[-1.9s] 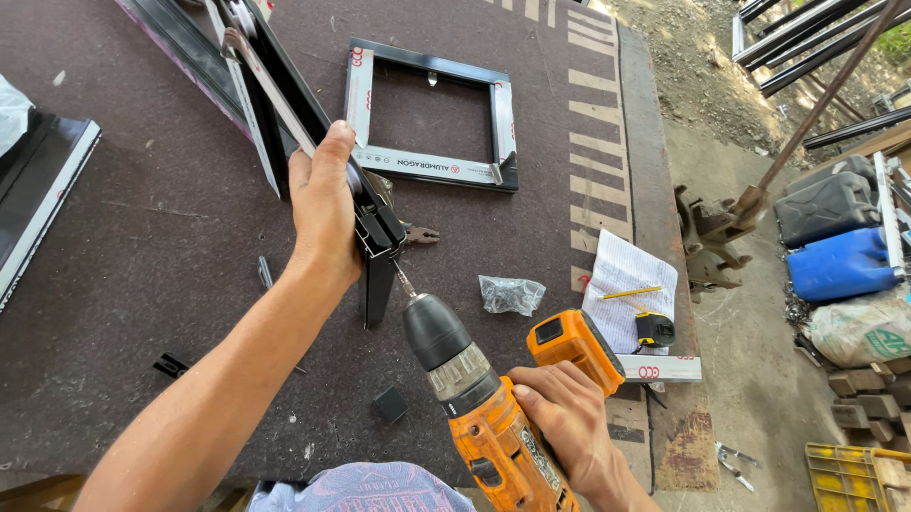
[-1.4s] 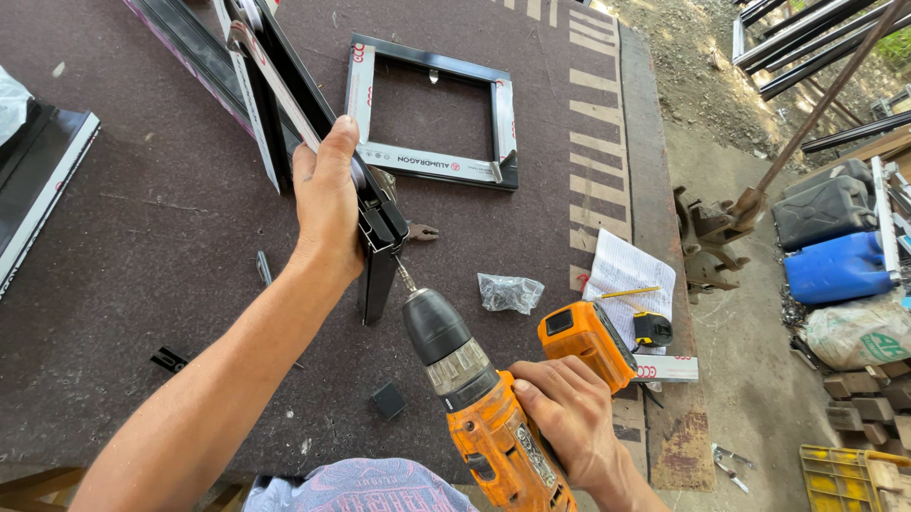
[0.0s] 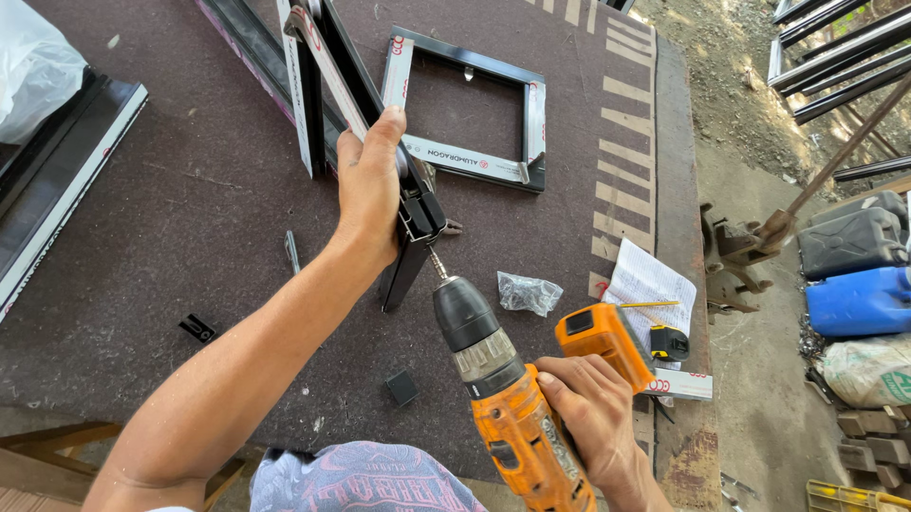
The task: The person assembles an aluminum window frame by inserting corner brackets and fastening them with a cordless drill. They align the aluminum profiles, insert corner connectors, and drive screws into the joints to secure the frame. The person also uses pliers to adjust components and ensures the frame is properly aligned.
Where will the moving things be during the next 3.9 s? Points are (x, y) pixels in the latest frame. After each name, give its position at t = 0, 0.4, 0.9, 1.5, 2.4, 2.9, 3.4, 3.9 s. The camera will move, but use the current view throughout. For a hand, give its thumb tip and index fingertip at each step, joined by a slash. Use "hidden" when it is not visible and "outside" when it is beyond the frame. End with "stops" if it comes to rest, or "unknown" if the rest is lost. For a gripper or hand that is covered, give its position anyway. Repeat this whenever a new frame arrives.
orange cordless drill: (518, 401) (510, 404) (518, 407) (493, 399) (497, 395) (510, 380) (504, 384) (497, 383)
three-sided black aluminum frame: (370, 135) (375, 131) (383, 100) (360, 125) (362, 122) (349, 117) (354, 123) (354, 125)
left hand: (394, 118)/(391, 129) (400, 115)/(394, 127) (408, 89)/(394, 89) (389, 114)/(375, 115) (388, 114)/(381, 122) (373, 104)/(367, 114) stops
right hand: (526, 406)/(540, 369) (525, 414)/(541, 379) (532, 408)/(549, 378) (522, 396)/(524, 374) (522, 394)/(525, 371) (517, 380)/(520, 372) (514, 394)/(519, 373) (510, 395)/(514, 373)

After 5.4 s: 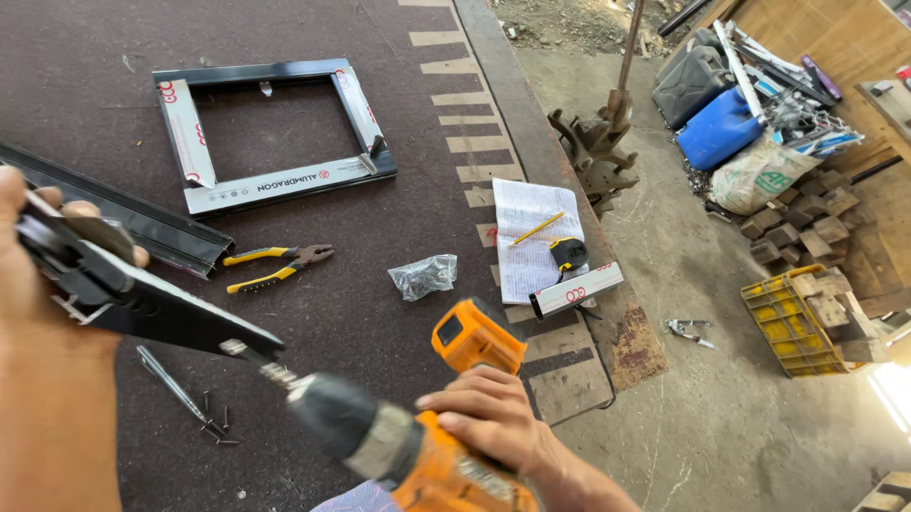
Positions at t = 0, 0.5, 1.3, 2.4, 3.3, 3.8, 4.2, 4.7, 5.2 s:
orange cordless drill: (427, 448) (526, 346) (550, 337) stops
three-sided black aluminum frame: (100, 277) (95, 257) (60, 275) (311, 324) (236, 327) (260, 320) (235, 332) (267, 326) (205, 386)
short black aluminum profile with white ECO film: (576, 290) (576, 290) (576, 290) (576, 290) (576, 290) (630, 304) (622, 292) (542, 344) (286, 297)
left hand: (4, 184)/(51, 190) (62, 205)/(93, 218) (30, 227)/(75, 243) (56, 379)/(38, 356) (135, 333)/(95, 308) (132, 289)/(111, 280) (75, 268)/(45, 250) (65, 216)/(67, 213) (143, 235)/(106, 178)
right hand: (447, 431)/(448, 418) (514, 348)/(531, 334) (503, 384)/(524, 365) (363, 294)/(379, 268) (335, 337)/(359, 285) (638, 286)/(651, 306) (596, 292)/(605, 299) (494, 430)/(511, 334) (333, 378)/(271, 345)

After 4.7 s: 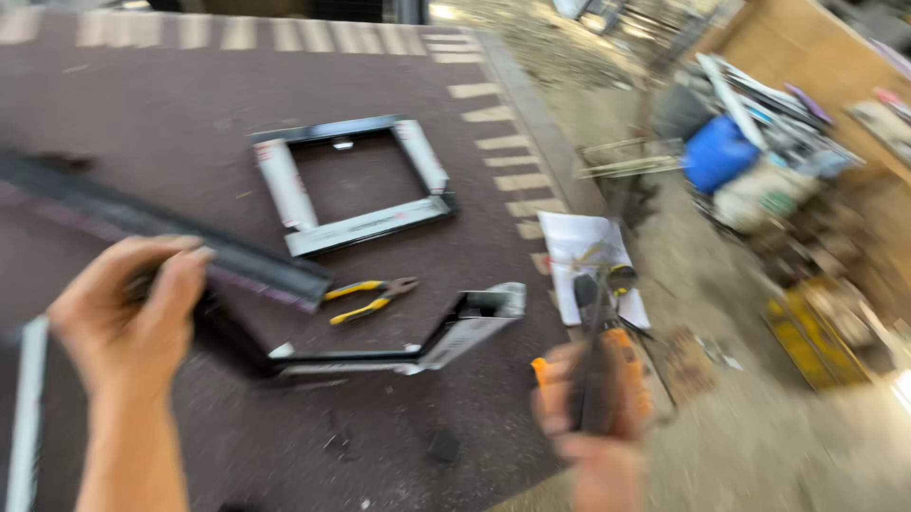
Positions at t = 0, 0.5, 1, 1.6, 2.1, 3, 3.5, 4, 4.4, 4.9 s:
three-sided black aluminum frame: (342, 358) (309, 410) (302, 406) (298, 411) (314, 407) (346, 413) (344, 409) (343, 406) (389, 404) (301, 412)
short black aluminum profile with white ECO film: (595, 363) (343, 337) (333, 349) (330, 352) (316, 310) (283, 314) (283, 315) (296, 297) (302, 290) (323, 336)
left hand: (183, 265)/(185, 262) (259, 277)/(242, 231) (259, 270)/(253, 251) (260, 270)/(245, 247) (286, 291)/(257, 265) (294, 296)/(272, 287) (297, 289)/(271, 277) (296, 289)/(267, 272) (300, 290)/(225, 227) (272, 272)/(255, 236)
right hand: (562, 443)/(566, 356) (403, 405)/(342, 377) (387, 422)/(341, 401) (379, 428)/(336, 406) (319, 397)/(351, 316) (247, 290)/(247, 284) (234, 274)/(247, 271) (303, 323)/(316, 320) (288, 353)/(328, 278) (331, 374)/(308, 319)

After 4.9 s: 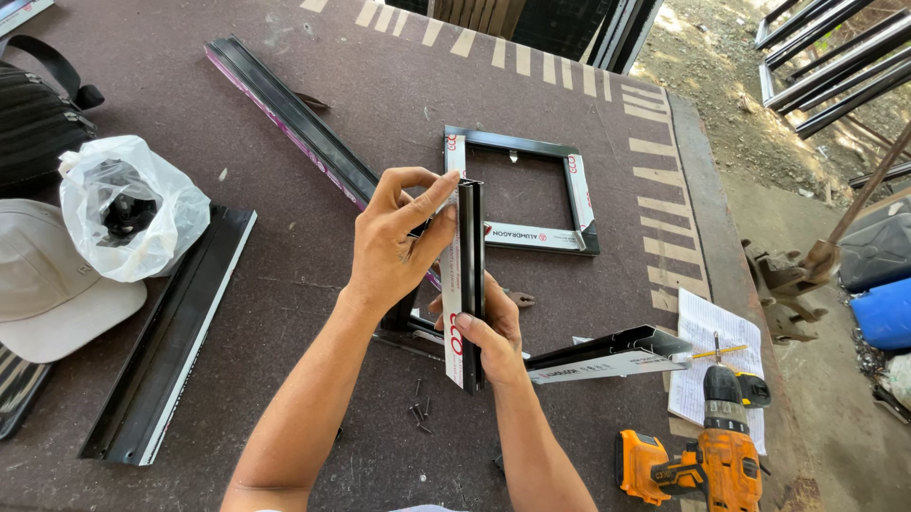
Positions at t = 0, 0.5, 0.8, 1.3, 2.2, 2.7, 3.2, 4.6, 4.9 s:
three-sided black aluminum frame: (434, 337) (428, 334) (438, 337) (453, 339) (457, 338) (455, 345) (452, 343) (471, 337) (474, 336)
short black aluminum profile with white ECO film: (463, 284) (464, 288) (468, 278) (475, 271) (477, 246) (490, 231) (471, 234) (509, 194) (500, 191)
left hand: (454, 212)/(458, 177) (454, 215)/(453, 194) (448, 215)/(451, 190) (453, 225)/(453, 214) (453, 217)/(454, 202) (458, 222)/(458, 209) (443, 219)/(446, 212) (475, 267)/(482, 247) (478, 256)/(474, 244)
right hand: (461, 319)/(453, 266) (456, 322)/(453, 273) (465, 318)/(468, 256) (475, 303)/(480, 246) (467, 276)/(485, 233) (486, 254)/(502, 214) (455, 271)/(473, 231) (560, 166)/(499, 161) (530, 170)/(488, 167)

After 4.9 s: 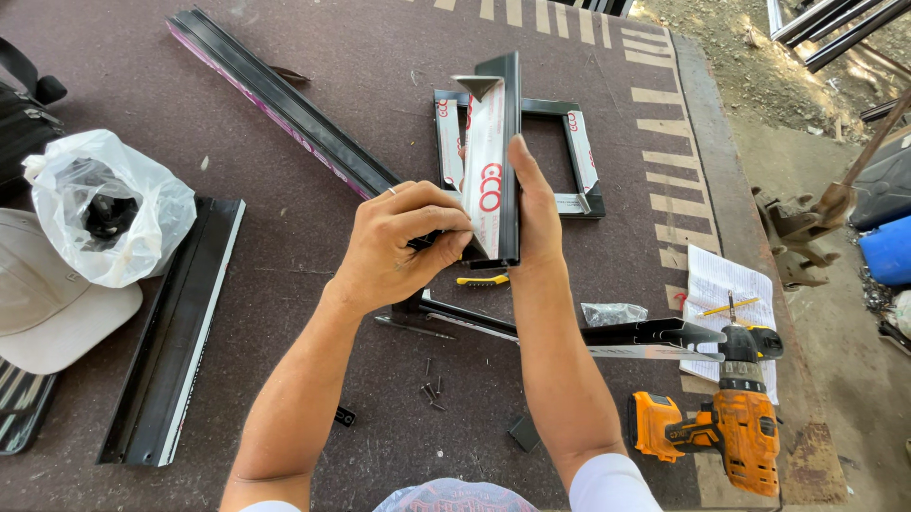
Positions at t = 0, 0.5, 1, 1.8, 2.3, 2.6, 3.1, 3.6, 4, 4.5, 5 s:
three-sided black aluminum frame: (473, 321) (482, 324) (474, 321) (465, 323) (477, 325) (476, 323) (483, 320) (483, 321) (488, 320) (488, 323) (522, 306)
short black aluminum profile with white ECO film: (492, 164) (518, 155) (423, 142) (422, 141) (419, 147) (423, 144) (430, 133) (433, 132) (627, 141) (567, 239) (574, 220)
left hand: (472, 237)/(467, 225) (483, 229)/(472, 179) (445, 197)/(446, 163) (452, 193)/(435, 136) (446, 199)/(438, 140) (447, 196)/(439, 137) (455, 204)/(443, 142) (454, 202)/(448, 135) (392, 194)/(451, 164) (448, 194)/(469, 174) (471, 205)/(466, 171)
right hand: (523, 139)/(479, 137) (530, 180)/(533, 131) (464, 297)/(478, 211) (451, 272)/(460, 262) (476, 292)/(482, 273) (487, 261)/(485, 250) (468, 268)/(478, 262) (465, 232)/(491, 156) (688, 283)/(729, 201) (660, 281)/(637, 226) (674, 284)/(702, 203)

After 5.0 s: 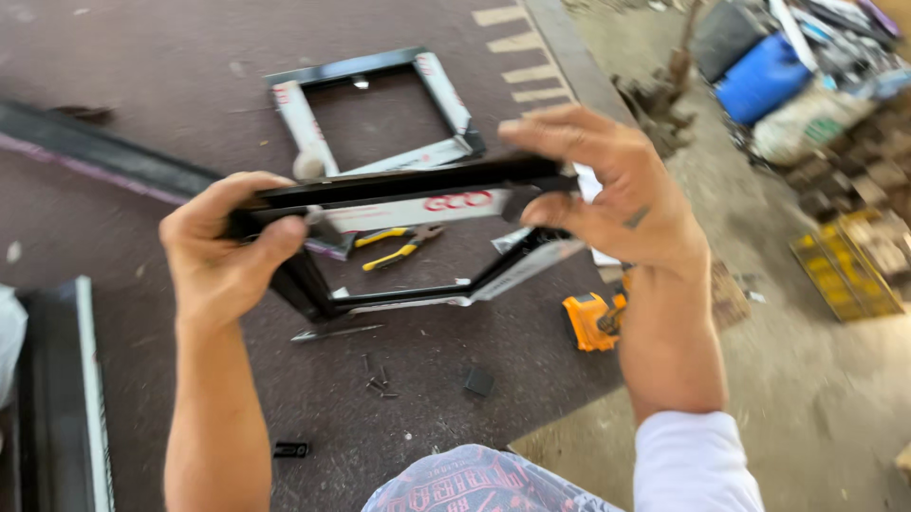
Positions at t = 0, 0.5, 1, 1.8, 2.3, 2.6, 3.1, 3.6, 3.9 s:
three-sided black aluminum frame: (406, 297) (435, 292) (460, 288) (457, 283) (482, 259) (461, 272) (420, 295) (408, 289) (432, 293)
short black aluminum profile with white ECO film: (413, 196) (400, 192) (402, 198) (395, 211) (466, 174) (401, 201) (371, 227) (377, 208) (398, 225)
small black square block: (478, 383) (478, 383) (478, 383) (478, 383) (478, 383) (478, 383) (478, 383) (460, 369) (460, 367)
left hand: (306, 219)/(286, 183) (291, 207)/(272, 175) (287, 218)/(268, 185) (290, 204)/(258, 164) (451, 218)/(437, 159) (468, 216)/(471, 163) (431, 236)/(426, 186) (468, 136)/(430, 202) (475, 177)/(451, 208)
right hand: (526, 224)/(518, 136) (526, 234)/(561, 166) (532, 221)/(564, 157) (509, 242)/(542, 186) (510, 238)/(603, 169) (542, 261)/(613, 184) (473, 323)/(480, 319) (424, 367)/(426, 356) (424, 367)/(425, 355)

